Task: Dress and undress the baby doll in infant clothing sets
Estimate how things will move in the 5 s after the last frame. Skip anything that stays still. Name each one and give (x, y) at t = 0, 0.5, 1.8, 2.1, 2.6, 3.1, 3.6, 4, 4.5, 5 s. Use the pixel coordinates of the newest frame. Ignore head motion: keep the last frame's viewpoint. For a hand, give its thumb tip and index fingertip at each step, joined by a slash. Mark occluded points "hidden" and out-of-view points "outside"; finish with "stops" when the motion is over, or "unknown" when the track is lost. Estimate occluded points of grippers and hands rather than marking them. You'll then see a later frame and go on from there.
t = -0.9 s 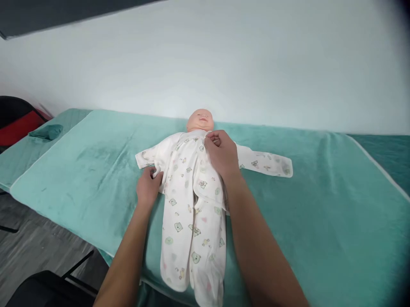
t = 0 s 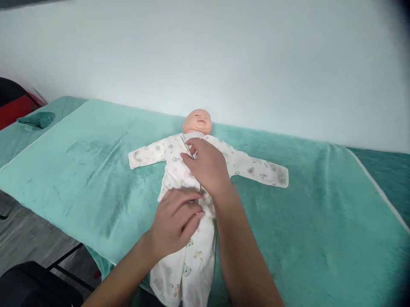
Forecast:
left hand: (196, 209)/(202, 212) (158, 204)/(162, 201) (195, 132)/(197, 136) (194, 129)/(197, 132) (199, 130)/(199, 131) (197, 133)/(200, 133) (198, 133)/(196, 127) (197, 134)/(197, 129) (197, 130)/(197, 140) (199, 129)/(198, 141)
right hand: (185, 154)/(184, 149) (184, 151)/(186, 147) (199, 139)/(208, 142) (209, 139)/(208, 142) (205, 132)/(203, 133) (200, 135)/(200, 134) (194, 141)/(197, 131) (204, 137)/(204, 134) (209, 138)/(204, 137) (207, 136)/(201, 138)

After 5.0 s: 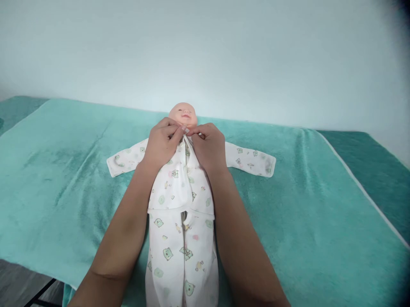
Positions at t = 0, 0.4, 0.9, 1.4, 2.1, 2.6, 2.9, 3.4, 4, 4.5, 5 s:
left hand: (184, 126)/(185, 139) (179, 128)/(182, 136) (176, 147)/(183, 142) (181, 150)/(186, 145) (181, 150)/(184, 150) (183, 155)/(182, 151) (182, 154)/(182, 151) (181, 149)/(181, 154) (185, 147)/(183, 158) (177, 152)/(182, 156) (175, 154)/(177, 157)
right hand: (194, 133)/(187, 136) (194, 140)/(181, 140) (188, 161)/(189, 152) (189, 151)/(189, 153) (189, 148)/(187, 148) (190, 150)/(186, 149) (189, 150)/(186, 149) (189, 151)/(186, 149) (184, 157)/(184, 152) (179, 161)/(181, 144) (187, 179)/(192, 175)

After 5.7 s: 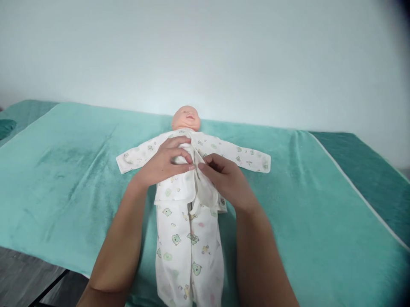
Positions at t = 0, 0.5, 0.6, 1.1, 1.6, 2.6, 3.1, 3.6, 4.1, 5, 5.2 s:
white printed baby shirt: (188, 165) (195, 163) (197, 163) (195, 163) (195, 163) (194, 163) (196, 163) (195, 164) stops
left hand: (196, 168)/(192, 167) (195, 166)/(188, 168) (195, 165)/(188, 169) (194, 166)/(192, 170) (193, 167)/(190, 167) (193, 169)/(192, 169) (194, 167)/(190, 171) (198, 168)/(190, 168) (194, 168)/(191, 166) (186, 149)/(195, 142) (189, 149)/(196, 144)
right hand: (200, 164)/(207, 173) (203, 159)/(205, 171) (201, 160)/(202, 173) (192, 173)/(201, 179) (195, 169)/(198, 171) (196, 172)/(197, 168) (195, 174)/(197, 169) (192, 177)/(197, 169) (189, 179)/(194, 170) (207, 156)/(208, 157) (204, 156)/(202, 148)

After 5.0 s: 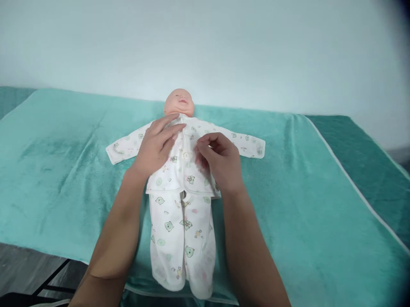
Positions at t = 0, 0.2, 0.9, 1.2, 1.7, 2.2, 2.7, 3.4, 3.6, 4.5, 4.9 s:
white printed baby pants: (183, 240) (183, 240) (183, 240) (183, 240) (183, 240) (183, 240) (183, 240) (183, 240) (183, 240) (182, 224) (181, 219)
left hand: (176, 136)/(187, 128) (179, 136)/(188, 130) (181, 131)/(184, 120) (181, 131)/(186, 120) (181, 132)/(187, 122) (178, 130)/(182, 121) (127, 161)/(120, 145) (136, 236)/(136, 216) (163, 282)/(157, 261) (159, 271)/(160, 261) (163, 269)/(160, 262)
right hand: (198, 143)/(200, 144) (195, 143)/(193, 134) (185, 137)/(181, 123) (186, 133)/(182, 124) (184, 130)/(180, 124) (189, 128)/(185, 119) (227, 146)/(232, 135) (227, 231)/(232, 207) (204, 271)/(207, 242) (221, 284)/(221, 269) (200, 277)/(196, 258)

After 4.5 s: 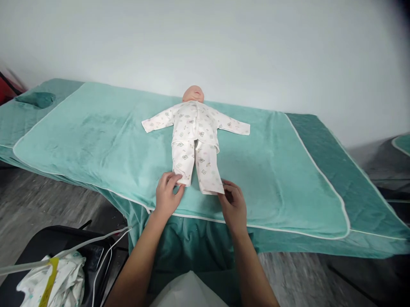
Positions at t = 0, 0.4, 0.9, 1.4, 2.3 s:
left hand: (182, 184)/(183, 176) (184, 184)/(183, 178) (179, 189)/(186, 187) (163, 171)/(164, 169) (185, 128)/(180, 120)
right hand: (219, 190)/(219, 187) (206, 187)/(205, 176) (209, 188)/(209, 182) (230, 170)/(229, 164) (214, 134)/(210, 126)

